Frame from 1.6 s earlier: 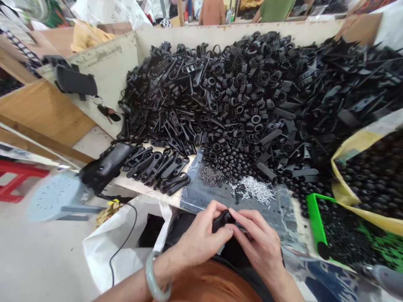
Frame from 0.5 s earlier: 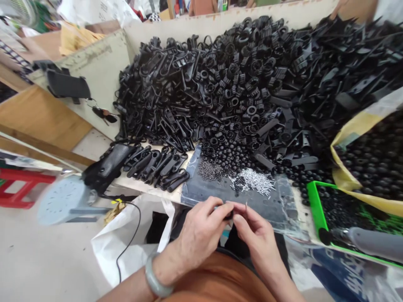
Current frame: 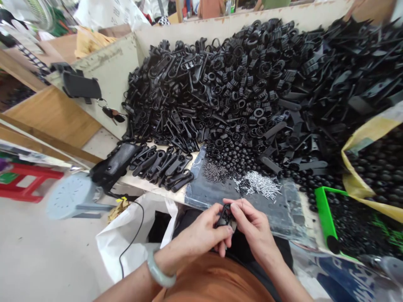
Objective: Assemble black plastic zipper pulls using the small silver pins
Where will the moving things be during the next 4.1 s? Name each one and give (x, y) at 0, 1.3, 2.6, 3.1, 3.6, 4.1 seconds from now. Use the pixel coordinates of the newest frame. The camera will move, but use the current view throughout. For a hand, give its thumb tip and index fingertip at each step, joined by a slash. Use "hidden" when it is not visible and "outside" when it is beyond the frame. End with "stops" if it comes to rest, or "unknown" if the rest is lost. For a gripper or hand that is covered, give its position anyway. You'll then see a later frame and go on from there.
black plastic pull body with ring end: (225, 216) (218, 190) (210, 196) (210, 198) (213, 200) (222, 202)
thin silver metal pin: hidden (243, 188) (245, 193) (246, 198) (250, 203) (257, 210)
left hand: (235, 231)/(235, 217) (222, 190)/(219, 198) (227, 196)/(222, 203) (227, 197)/(223, 204) (231, 200)/(226, 208) (241, 206)/(228, 211)
right hand: (231, 204)/(223, 203) (239, 186)/(235, 189) (230, 194)/(227, 194) (230, 198)/(227, 199) (233, 204)/(229, 206) (240, 210)/(237, 209)

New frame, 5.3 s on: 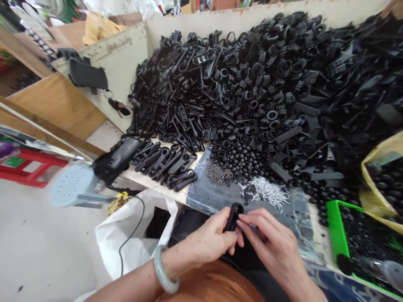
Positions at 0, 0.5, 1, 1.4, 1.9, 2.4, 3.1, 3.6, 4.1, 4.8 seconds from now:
black plastic pull body with ring end: (233, 217) (233, 216) (231, 213) (226, 208) (227, 206) (228, 206) (222, 208) (221, 194) (209, 186) (213, 189)
flat black plastic lever: hidden hidden hidden hidden hidden hidden hidden hidden (271, 214) (220, 202)
thin silver metal pin: (251, 225) (244, 223) (238, 221) (233, 219) (235, 210) (235, 211) (257, 178) (271, 158) (328, 216) (256, 216)
left hand: (235, 240)/(241, 230) (235, 237)/(240, 232) (233, 219)/(238, 216) (231, 212)/(230, 212) (231, 210)/(231, 208) (232, 209)/(232, 210) (231, 210)/(227, 207) (230, 196)/(220, 194) (217, 188)/(208, 187) (219, 196)/(215, 184)
right hand: (245, 223)/(239, 222) (248, 225)/(237, 224) (243, 228)/(231, 219) (242, 226)/(229, 211) (252, 225)/(235, 210) (251, 225)/(235, 212) (261, 222)/(245, 210) (278, 164)/(272, 163) (288, 210)/(282, 199) (227, 214)/(226, 205)

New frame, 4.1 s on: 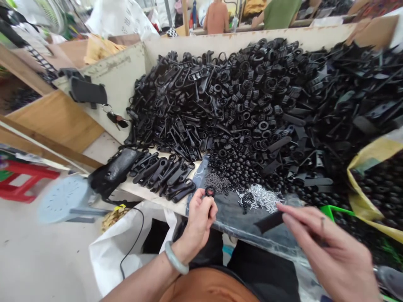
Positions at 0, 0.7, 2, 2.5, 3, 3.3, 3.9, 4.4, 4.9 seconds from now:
black plastic pull body with ring end: (208, 195) (212, 199) (224, 214) (206, 193) (159, 165) (160, 165) (160, 170) stops
flat black plastic lever: (269, 222) (220, 212) (225, 218) (210, 200) (158, 170) stops
black plastic pull body with ring end: hidden hidden hidden hidden hidden hidden (226, 173) (227, 201) (227, 216)
thin silver metal pin: (322, 223) (255, 225) (243, 210) (223, 208) (205, 155) (198, 135) (243, 156) (281, 166) hidden
left hand: (216, 198)/(207, 197) (218, 206)/(214, 194) (226, 217)/(231, 209) (213, 197)/(216, 191) (163, 167)/(165, 163) (161, 166)/(159, 155) (219, 171)/(227, 167) (238, 187)/(236, 194) (231, 195)/(242, 209)
right hand: (285, 218)/(279, 207) (227, 224)/(226, 215) (229, 218)/(225, 210) (212, 213)/(209, 213) (201, 163)/(199, 160) (202, 140)/(201, 143) (234, 163)/(232, 172) (271, 170)/(276, 171) (245, 209)/(246, 204)

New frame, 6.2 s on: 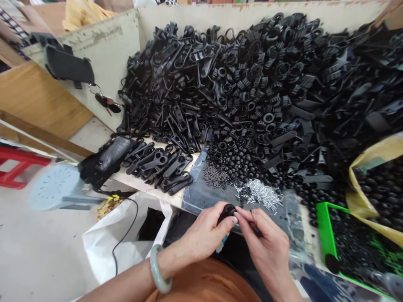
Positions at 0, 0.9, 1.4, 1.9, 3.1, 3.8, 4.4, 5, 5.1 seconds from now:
black plastic pull body with ring end: (227, 213) (229, 216) (217, 219) (216, 217) (220, 193) (196, 190) (210, 201) (213, 204) (213, 205)
thin silver metal pin: (251, 215) (244, 211) (242, 210) (240, 209) (240, 181) (222, 180) (233, 189) (247, 203) (247, 203)
left hand: (236, 218)/(236, 218) (223, 223)/(232, 212) (224, 232)/(224, 225) (228, 226)/(224, 223) (221, 195)/(217, 198) (212, 191)/(208, 197) (226, 201)/(218, 208) (229, 204)/(217, 212) (230, 205)/(217, 213)
right hand: (239, 216)/(235, 213) (233, 217)/(228, 201) (226, 219)/(218, 206) (229, 216)/(225, 203) (237, 191)/(234, 192) (228, 186)/(225, 192) (229, 203)/(225, 204) (234, 206)/(229, 206) (235, 206)/(229, 206)

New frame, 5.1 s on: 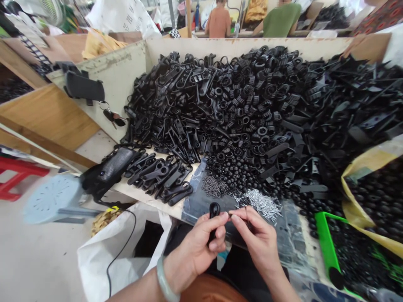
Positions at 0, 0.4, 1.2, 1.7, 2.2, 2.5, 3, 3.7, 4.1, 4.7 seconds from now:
black plastic pull body with ring end: (213, 215) (214, 214) (216, 213) (226, 227) (227, 226) (228, 225) (222, 216) (221, 214) (219, 214) (218, 216)
thin silver metal pin: (246, 213) (244, 215) (240, 220) (250, 224) (240, 223) (239, 227) (228, 226) (228, 219) (225, 219) (224, 222)
left hand: (229, 215)/(217, 224) (232, 219)/(220, 222) (235, 217)/(218, 226) (238, 239)/(236, 228) (228, 245)/(230, 234) (225, 245)/(231, 233) (228, 223)/(224, 226) (228, 217)/(228, 221) (227, 215)/(225, 223) (227, 215)/(224, 222)
right hand: (235, 216)/(229, 216) (234, 220)/(229, 219) (235, 225)/(229, 218) (244, 225)/(241, 222) (238, 225)/(237, 236) (237, 225)/(237, 242) (236, 227)/(224, 221) (244, 231)/(229, 219) (243, 232)/(227, 220) (241, 234)/(225, 220)

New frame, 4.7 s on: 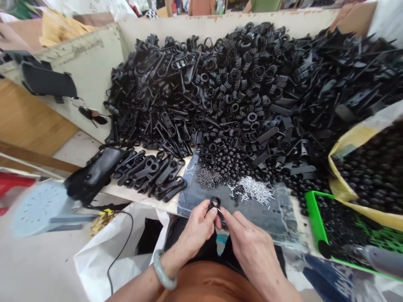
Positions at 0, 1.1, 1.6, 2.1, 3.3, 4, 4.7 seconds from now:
black plastic pull body with ring end: (213, 206) (213, 205) (212, 205) (213, 206) (215, 199) (218, 197) (220, 194)
flat black plastic lever: hidden hidden hidden hidden (239, 192) (228, 209) (228, 208)
left hand: (222, 205)/(219, 212) (219, 207)/(217, 213) (218, 208)/(217, 212) (218, 207)/(216, 214) (217, 198)/(222, 189) (223, 202)/(224, 191) (222, 199)/(224, 192)
right hand: (237, 221)/(221, 210) (234, 228)/(219, 218) (230, 221)/(216, 217) (232, 224)/(218, 215) (239, 197)/(243, 199) (227, 210)/(224, 201) (228, 211)/(226, 201)

